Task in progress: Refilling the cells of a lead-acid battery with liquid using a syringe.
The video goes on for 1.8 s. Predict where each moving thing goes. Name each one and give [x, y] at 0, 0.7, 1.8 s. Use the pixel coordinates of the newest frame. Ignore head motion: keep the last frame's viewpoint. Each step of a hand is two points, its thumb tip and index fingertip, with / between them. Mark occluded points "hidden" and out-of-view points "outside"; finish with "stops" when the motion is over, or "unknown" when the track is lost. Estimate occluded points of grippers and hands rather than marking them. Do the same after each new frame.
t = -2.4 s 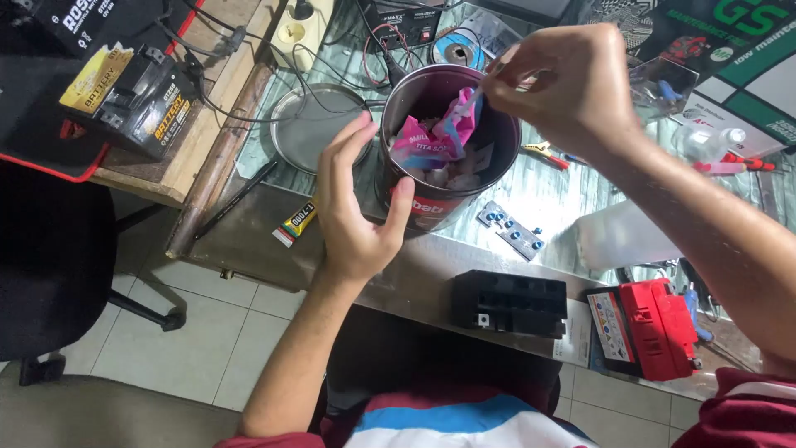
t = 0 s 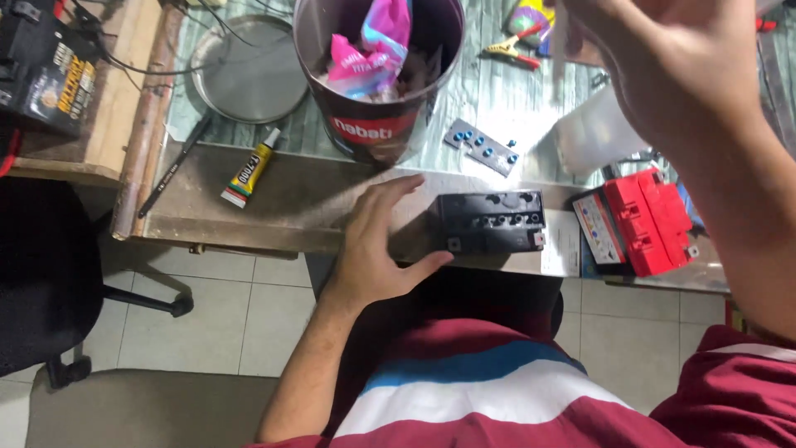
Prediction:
thin clear plastic syringe: hidden [536, 177] [467, 205]
left hand: [447, 252]/[415, 182] [460, 267]/[443, 194] [451, 274]/[448, 197]

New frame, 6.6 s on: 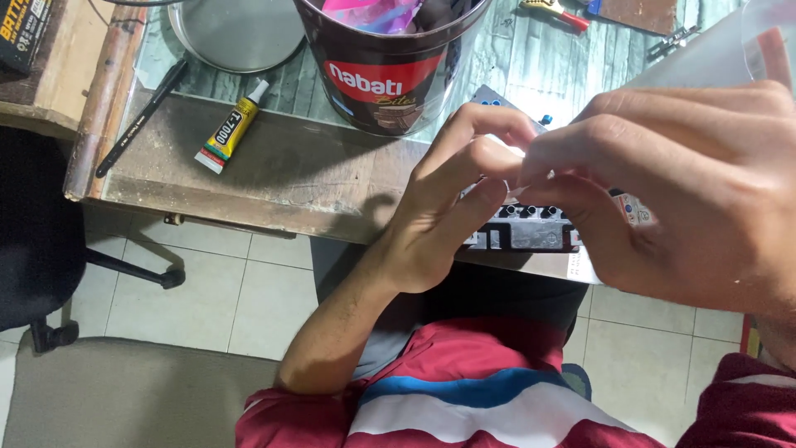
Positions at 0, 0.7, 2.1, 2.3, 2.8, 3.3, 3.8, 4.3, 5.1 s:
thin clear plastic syringe: [522, 182] [539, 190] [536, 186] [542, 185] [533, 191] [535, 191] [536, 177] [531, 167] [558, 141]
left hand: [495, 181]/[526, 186] [497, 187]/[528, 193] [494, 184]/[523, 197] [493, 183]/[527, 195] [494, 187]/[526, 195] [496, 186]/[530, 193] [493, 184]/[526, 188] [493, 183]/[536, 195] [510, 140]/[533, 238]
right hand: [548, 145]/[531, 173] [550, 152]/[538, 178] [585, 145]/[553, 177] [583, 143]/[547, 176] [590, 139]/[537, 178] [611, 140]/[554, 170] [640, 224]/[656, 186] [516, 243]/[565, 165] [512, 239]/[557, 177]

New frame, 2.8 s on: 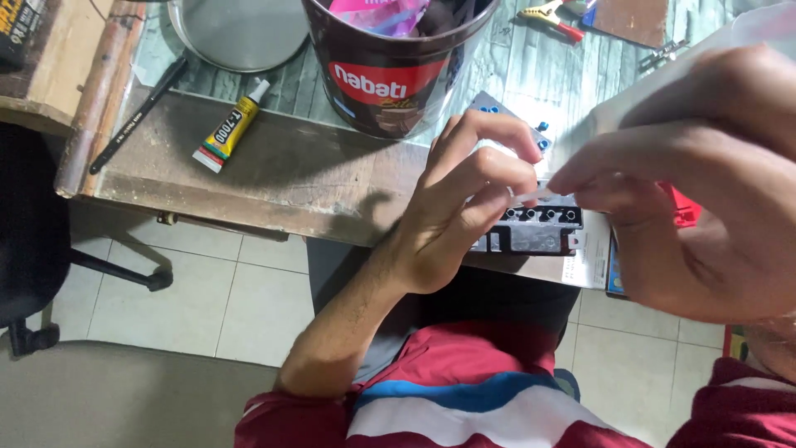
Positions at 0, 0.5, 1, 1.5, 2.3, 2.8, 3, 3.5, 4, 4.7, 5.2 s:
thin clear plastic syringe: [537, 193] [538, 192] [539, 179] [536, 169] [572, 142] hidden hidden outside outside hidden hidden
left hand: [499, 188]/[529, 197] [501, 187]/[533, 195] [497, 185]/[529, 190] [500, 184]/[539, 196] [537, 137]/[540, 237] unknown
right hand: [594, 143]/[542, 180] [612, 145]/[557, 172] [635, 227]/[650, 191] [515, 245]/[563, 170] [510, 241]/[554, 181] [513, 239]/[547, 181] [512, 238]/[543, 180] [507, 233]/[537, 177] [506, 233]/[536, 177] [503, 233]/[530, 181] [504, 233]/[527, 182]

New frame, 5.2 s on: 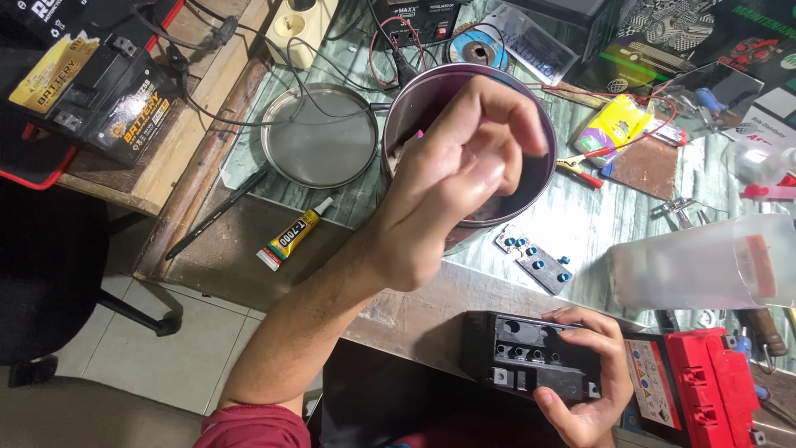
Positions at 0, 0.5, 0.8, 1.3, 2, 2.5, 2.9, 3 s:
left hand: [494, 169]/[533, 159] [499, 142]/[552, 148] [497, 151]/[545, 170] [475, 135]/[531, 159] [461, 150]/[522, 157] [483, 155]/[549, 166] [472, 133]/[532, 152] [480, 129]/[550, 143]

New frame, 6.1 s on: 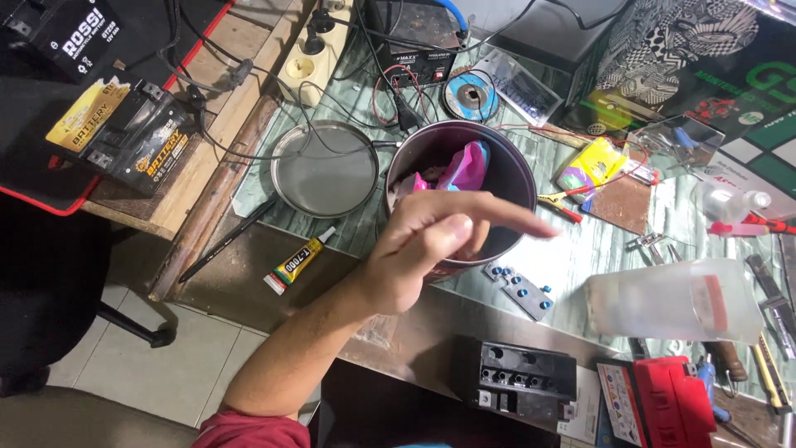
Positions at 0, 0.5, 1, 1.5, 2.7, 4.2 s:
left hand: [470, 219]/[545, 228] [499, 248]/[539, 260] [493, 255]/[544, 257] [500, 257]/[542, 260] [542, 418]/[574, 392] [550, 431]/[578, 427]
right hand: [774, 191]/[768, 181] [650, 439]/[650, 429] outside outside [546, 422]/[575, 386] [545, 425]/[571, 390]

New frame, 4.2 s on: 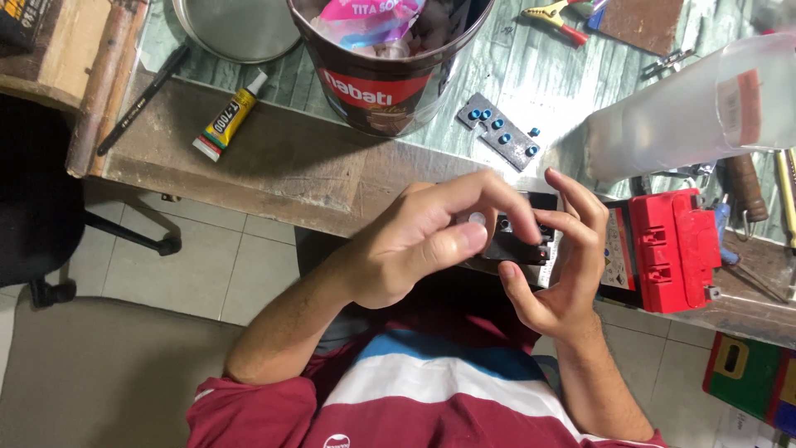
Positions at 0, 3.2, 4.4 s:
thin clear plastic syringe: [476, 221] [506, 208] [494, 212]
left hand: [482, 232]/[528, 235] [465, 211]/[491, 212] [461, 211]/[484, 214]

